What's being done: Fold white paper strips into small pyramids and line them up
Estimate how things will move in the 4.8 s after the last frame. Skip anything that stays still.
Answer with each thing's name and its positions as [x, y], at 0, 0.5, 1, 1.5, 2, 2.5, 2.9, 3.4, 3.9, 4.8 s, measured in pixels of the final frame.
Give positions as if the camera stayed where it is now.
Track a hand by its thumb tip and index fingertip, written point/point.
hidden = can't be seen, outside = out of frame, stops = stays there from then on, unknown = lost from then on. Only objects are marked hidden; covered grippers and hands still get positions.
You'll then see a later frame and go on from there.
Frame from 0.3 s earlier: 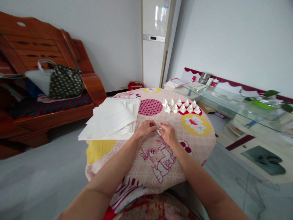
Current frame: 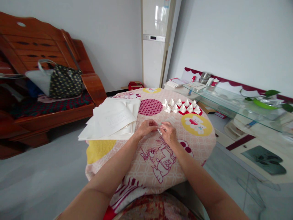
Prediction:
left hand: [158, 128]/[157, 127] [157, 127]/[158, 125] [158, 128]/[159, 125] [157, 128]/[159, 127] [154, 131]/[158, 131] [152, 131]/[157, 130] [158, 130]/[160, 127] stops

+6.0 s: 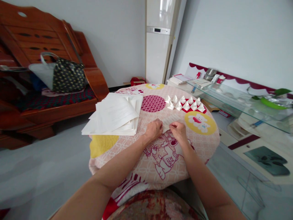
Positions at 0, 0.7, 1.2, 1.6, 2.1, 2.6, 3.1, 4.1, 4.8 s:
small folded white paper pyramid: [166, 128] [165, 129] [166, 128] [167, 127] [163, 128] [163, 127] [168, 120] [210, 110] [208, 109]
left hand: [160, 127]/[161, 128] [160, 128]/[161, 127] [160, 128]/[162, 127] [162, 128]/[163, 126] [157, 120]/[157, 122] [155, 121]/[156, 123] [155, 121]/[155, 123] stops
right hand: [170, 126]/[168, 127] [168, 127]/[166, 128] [169, 125]/[168, 129] [171, 122]/[172, 128] [169, 130]/[165, 127] [169, 130]/[165, 123] [172, 125]/[170, 126] [215, 113]/[212, 114] [211, 113]/[210, 110]

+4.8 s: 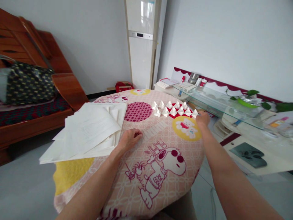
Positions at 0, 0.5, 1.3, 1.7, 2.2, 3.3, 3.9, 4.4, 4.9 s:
left hand: [141, 135]/[142, 137] [141, 134]/[141, 137] [119, 131]/[119, 125] [117, 130]/[117, 126] [117, 130]/[118, 128] [118, 129]/[117, 130] [117, 137]/[120, 132] stops
right hand: [198, 117]/[196, 115] [168, 128]/[167, 132] [162, 129]/[161, 131] stops

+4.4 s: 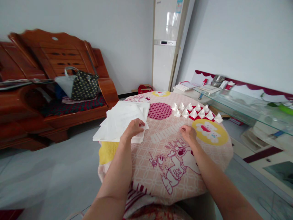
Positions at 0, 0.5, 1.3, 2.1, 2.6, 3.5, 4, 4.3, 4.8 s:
left hand: [141, 129]/[144, 126] [141, 129]/[145, 126] [141, 127]/[144, 127] [145, 129]/[146, 124] [142, 124]/[144, 124] [146, 127]/[147, 128] [148, 126]/[148, 126] stops
right hand: [181, 129]/[180, 131] [181, 129]/[180, 130] [181, 129]/[180, 130] [181, 129]/[180, 130] [181, 129]/[180, 131] [148, 127]/[146, 126] [147, 127]/[146, 128] stops

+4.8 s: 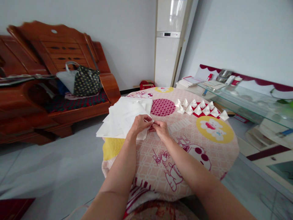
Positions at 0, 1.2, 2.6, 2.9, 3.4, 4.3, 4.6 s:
white paper sheet with printed text: hidden [150, 119] [150, 126] [150, 125] [154, 124] [152, 115] [161, 122]
white paper sheet with curled corner: [130, 117] [142, 117] [141, 118] [141, 117] [137, 116] [129, 112] [128, 113]
left hand: [151, 123]/[152, 121] [159, 130]/[160, 123] [155, 127]/[156, 124] [155, 127]/[156, 123] [146, 121]/[149, 117] [132, 116]/[135, 115] [127, 123]/[130, 123]
right hand: [150, 123]/[150, 125] [163, 121]/[161, 116] [156, 126]/[154, 120] [156, 126]/[154, 120] [161, 125]/[155, 121] [163, 123]/[161, 126] [172, 132]/[171, 136]

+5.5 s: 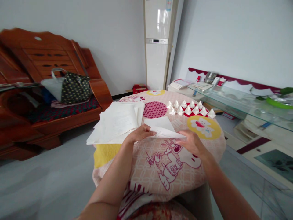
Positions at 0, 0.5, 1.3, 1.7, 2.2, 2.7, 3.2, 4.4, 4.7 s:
left hand: [157, 135]/[149, 139] [154, 129]/[151, 134] [149, 131]/[150, 128] [148, 130]/[150, 127] [147, 130]/[150, 127] [147, 130]/[149, 127] [147, 130]/[149, 127] [158, 137]/[164, 132] [159, 137]/[163, 131]
right hand: [177, 141]/[176, 138] [177, 130]/[176, 130] [172, 128]/[170, 126] [172, 127]/[170, 125] [172, 127]/[170, 126] [172, 128]/[170, 126] [172, 128]/[170, 126] [172, 124]/[170, 125] [166, 134]/[164, 136]

